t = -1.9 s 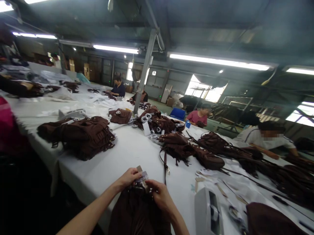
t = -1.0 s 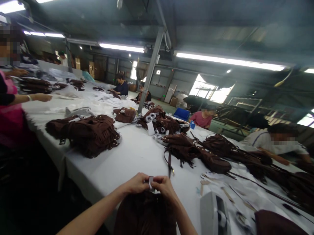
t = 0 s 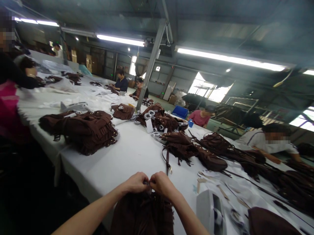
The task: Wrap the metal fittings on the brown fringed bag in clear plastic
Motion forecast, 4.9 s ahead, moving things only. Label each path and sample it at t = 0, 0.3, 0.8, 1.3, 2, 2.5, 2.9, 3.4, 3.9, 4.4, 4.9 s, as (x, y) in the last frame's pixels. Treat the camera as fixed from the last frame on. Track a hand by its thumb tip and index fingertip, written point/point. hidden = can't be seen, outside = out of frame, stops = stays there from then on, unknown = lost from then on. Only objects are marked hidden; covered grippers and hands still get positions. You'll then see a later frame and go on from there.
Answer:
brown fringed bag: (142, 215) (143, 213) (141, 208) (138, 205) (142, 210) (146, 212) (145, 215) (145, 219) (146, 222) (144, 222) (143, 223)
clear plastic wrap on metal fitting: (149, 183) (148, 183) (146, 177) (144, 177) (145, 173) (151, 182) (147, 182) (143, 181) stops
left hand: (148, 187)/(147, 189) (146, 183)/(147, 186) (148, 177)/(146, 181) (146, 173)/(144, 176) (145, 170)/(143, 174) (149, 183)/(149, 184) unknown
right hand: (152, 183)/(151, 186) (151, 179)/(148, 183) (151, 182)/(144, 176) (151, 183)/(147, 172) (145, 197)/(141, 194) (149, 181)/(145, 189) (199, 216)/(194, 215) outside outside outside outside

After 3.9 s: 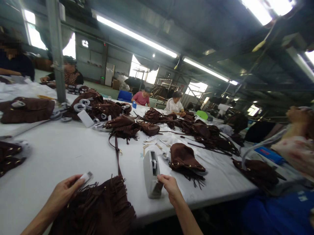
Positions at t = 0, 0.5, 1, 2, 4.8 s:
brown fringed bag: (97, 209) (97, 210) (95, 212) (84, 213) (112, 189)
strip of clear tape: (157, 176) (160, 182) (159, 191) (84, 180) hidden
left hand: (87, 178)/(85, 177) (86, 176)/(85, 175) (85, 176)/(83, 175) (86, 173)/(89, 170) (82, 174)/(83, 174)
right hand: (158, 174)/(157, 178) (163, 181)/(162, 183) (161, 188)/(157, 193) (86, 176)/(85, 181) (86, 176)/(89, 178)

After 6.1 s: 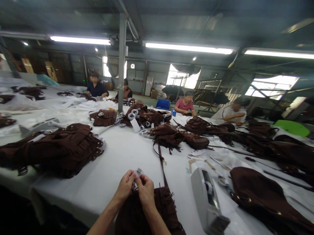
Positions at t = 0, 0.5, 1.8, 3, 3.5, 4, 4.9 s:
brown fringed bag: (145, 213) (146, 212) (148, 207) hidden hidden (163, 209) (150, 219)
clear plastic wrap on metal fitting: (138, 174) (136, 175) (142, 185) hidden hidden (149, 187) (149, 179)
strip of clear tape: hidden hidden hidden (227, 228) (227, 233) outside hidden
left hand: (138, 173)/(137, 176) (134, 172)/(134, 176) (142, 184)/(141, 181) unknown

